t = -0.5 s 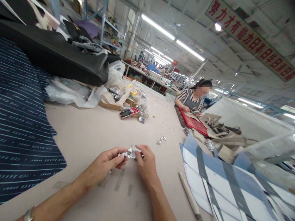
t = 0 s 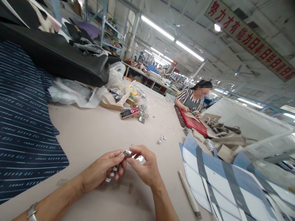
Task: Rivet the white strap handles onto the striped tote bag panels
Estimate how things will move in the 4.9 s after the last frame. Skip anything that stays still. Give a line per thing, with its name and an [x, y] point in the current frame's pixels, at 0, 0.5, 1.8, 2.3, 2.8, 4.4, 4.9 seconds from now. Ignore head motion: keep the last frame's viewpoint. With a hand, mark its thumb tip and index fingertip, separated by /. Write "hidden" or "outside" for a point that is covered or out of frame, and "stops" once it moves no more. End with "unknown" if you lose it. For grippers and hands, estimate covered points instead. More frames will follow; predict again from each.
stack of silver snap fasteners: [116, 166] [116, 165] hidden hidden hidden hidden outside
navy striped tote panel with white top and strap: [23, 129] [23, 129] [23, 129] [23, 129] outside outside outside
left hand: [127, 154]/[128, 162] [125, 152]/[129, 156] [126, 169]/[121, 175] unknown
right hand: [129, 161]/[127, 152] [138, 152]/[134, 149] [122, 166]/[119, 167] unknown

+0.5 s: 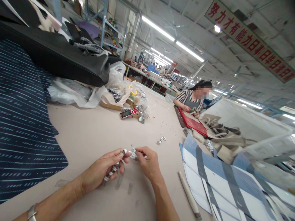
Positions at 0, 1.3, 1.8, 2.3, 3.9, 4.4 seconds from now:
stack of silver snap fasteners: [115, 166] hidden hidden hidden hidden outside
navy striped tote panel with white top and strap: [23, 129] [23, 129] [23, 129] outside outside outside
left hand: [125, 152]/[129, 157] [125, 170]/[121, 176] unknown
right hand: [138, 152]/[134, 150] [121, 167]/[119, 168] unknown

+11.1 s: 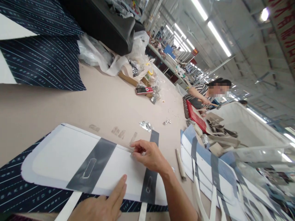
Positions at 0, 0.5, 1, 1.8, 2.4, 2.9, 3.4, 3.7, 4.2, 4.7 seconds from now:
stack of silver snap fasteners: hidden hidden [91, 211] [114, 184] [116, 181] [117, 180] [117, 183] stops
tape-wrapped metal hand tool: [181, 165] [181, 165] [181, 165] [181, 165] [181, 161] [163, 160] [148, 154] [148, 152] [151, 151] [144, 153]
right hand: [135, 155]/[129, 148] [135, 155]/[125, 153] [135, 156]/[125, 152] [134, 155]/[128, 151] [180, 160]/[180, 157] [177, 148]/[174, 154] [164, 143]/[159, 149] [163, 141]/[158, 147] [163, 140]/[157, 145] [135, 144]/[130, 153]

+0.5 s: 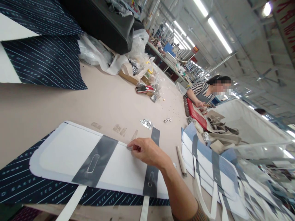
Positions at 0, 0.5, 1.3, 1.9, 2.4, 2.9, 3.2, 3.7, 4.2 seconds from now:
stack of silver snap fasteners: hidden [96, 203] [117, 179] [118, 176] [120, 175] [120, 178] stops
tape-wrapped metal hand tool: [181, 161] [181, 161] [181, 161] [181, 158] [163, 155] [149, 151] [149, 148] [152, 146] [146, 148]
right hand: [136, 152]/[127, 150] [136, 152]/[127, 149] [136, 151]/[130, 147] [181, 157]/[181, 154] [178, 144]/[175, 150] [165, 140]/[159, 146] [164, 138]/[158, 144] [163, 137]/[158, 142] [136, 140]/[132, 149]

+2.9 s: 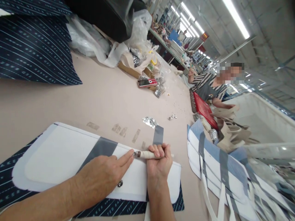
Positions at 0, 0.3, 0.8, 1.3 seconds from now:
right hand: [170, 141]/[164, 148] [169, 140]/[163, 146] [169, 140]/[162, 145] [136, 145]/[131, 155]

